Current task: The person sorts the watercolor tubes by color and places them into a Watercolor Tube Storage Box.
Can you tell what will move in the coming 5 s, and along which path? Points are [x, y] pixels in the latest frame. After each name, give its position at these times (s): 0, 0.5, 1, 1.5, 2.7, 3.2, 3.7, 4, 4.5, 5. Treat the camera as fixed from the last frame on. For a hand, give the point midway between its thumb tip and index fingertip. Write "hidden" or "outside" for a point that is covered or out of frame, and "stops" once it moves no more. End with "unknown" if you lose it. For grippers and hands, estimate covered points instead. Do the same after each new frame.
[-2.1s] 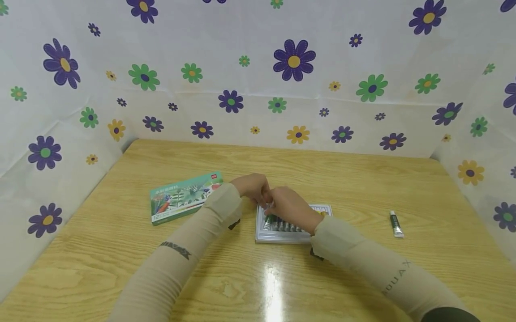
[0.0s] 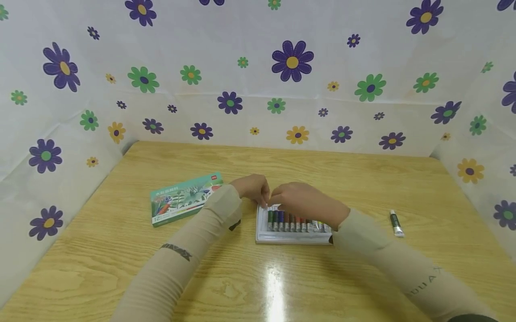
dark green watercolor tube: [396, 223] [396, 223] [397, 224] [394, 224] [265, 205] [263, 218] [264, 221] [264, 218] [265, 219] [264, 222]
right hand: [267, 206] [356, 204] [377, 216] [376, 218] [258, 204] [256, 211] [256, 212] [257, 205] [257, 209] [254, 213]

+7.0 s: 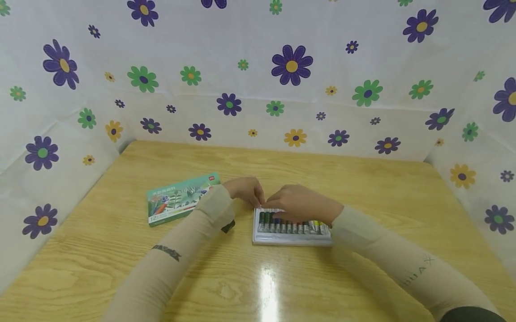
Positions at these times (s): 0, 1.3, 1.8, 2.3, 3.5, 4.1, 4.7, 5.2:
green watercolor tube: [267, 219] [267, 219] [267, 219] [267, 219] [267, 219] [286, 186] [289, 173] [288, 179]
dark green watercolor tube: [261, 219] [261, 219] [261, 219] [261, 219] [261, 219] [280, 185] [283, 171] [281, 177]
white tray of paint tubes: [292, 225] [292, 225] [292, 225] [292, 225] [294, 224] [307, 197] [307, 187] [310, 190]
teal watercolor box sleeve: [184, 199] [184, 199] [188, 197] [188, 198] [192, 196] [203, 194] [230, 190] [236, 189]
left hand: [252, 203] [218, 186] [207, 189] [197, 191] [193, 193] [204, 190] [227, 187] [232, 187]
right hand: [260, 209] [299, 221] [300, 222] [298, 221] [299, 218] [313, 201] [315, 194] [317, 197]

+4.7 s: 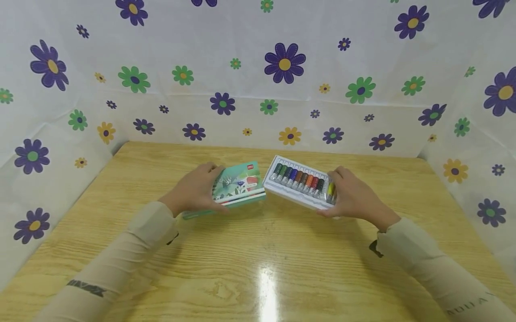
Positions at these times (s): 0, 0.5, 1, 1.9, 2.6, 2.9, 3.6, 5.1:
green watercolor tube: [283, 172] [282, 177] [280, 183] [282, 178] [290, 177] [289, 179] [293, 184] hidden
dark green watercolor tube: [277, 170] [276, 176] [274, 182] [277, 177] [283, 176] [283, 178] [286, 184] hidden
white tray of paint tubes: [302, 185] [305, 188] [305, 193] [309, 187] [315, 185] [316, 186] [317, 189] [314, 194]
teal watercolor box sleeve: [225, 190] [231, 189] [231, 190] [231, 182] [235, 180] [235, 181] [240, 186] [250, 191]
left hand: [221, 187] [227, 187] [229, 190] [230, 182] [234, 180] [234, 181] [239, 186] [247, 190]
right hand: [310, 192] [312, 195] [312, 197] [315, 193] [324, 188] [324, 189] [322, 191] [318, 194]

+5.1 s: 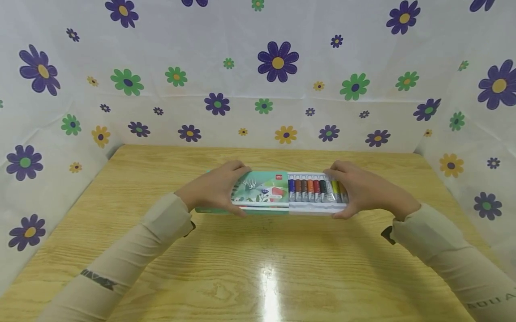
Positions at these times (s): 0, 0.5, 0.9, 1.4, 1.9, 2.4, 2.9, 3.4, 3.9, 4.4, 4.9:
teal watercolor box sleeve: [246, 191] [253, 192] [256, 192] [261, 192] [254, 191] [255, 191] [266, 191] [271, 191] [275, 194] [280, 195] [284, 184]
left hand: [243, 190] [250, 190] [254, 190] [259, 191] [251, 190] [253, 190] [262, 190] [266, 191] [268, 193] [277, 194] [275, 184]
right hand: [314, 193] [308, 192] [305, 193] [300, 191] [310, 189] [308, 189] [300, 189] [296, 187] [291, 191] [274, 194] [277, 184]

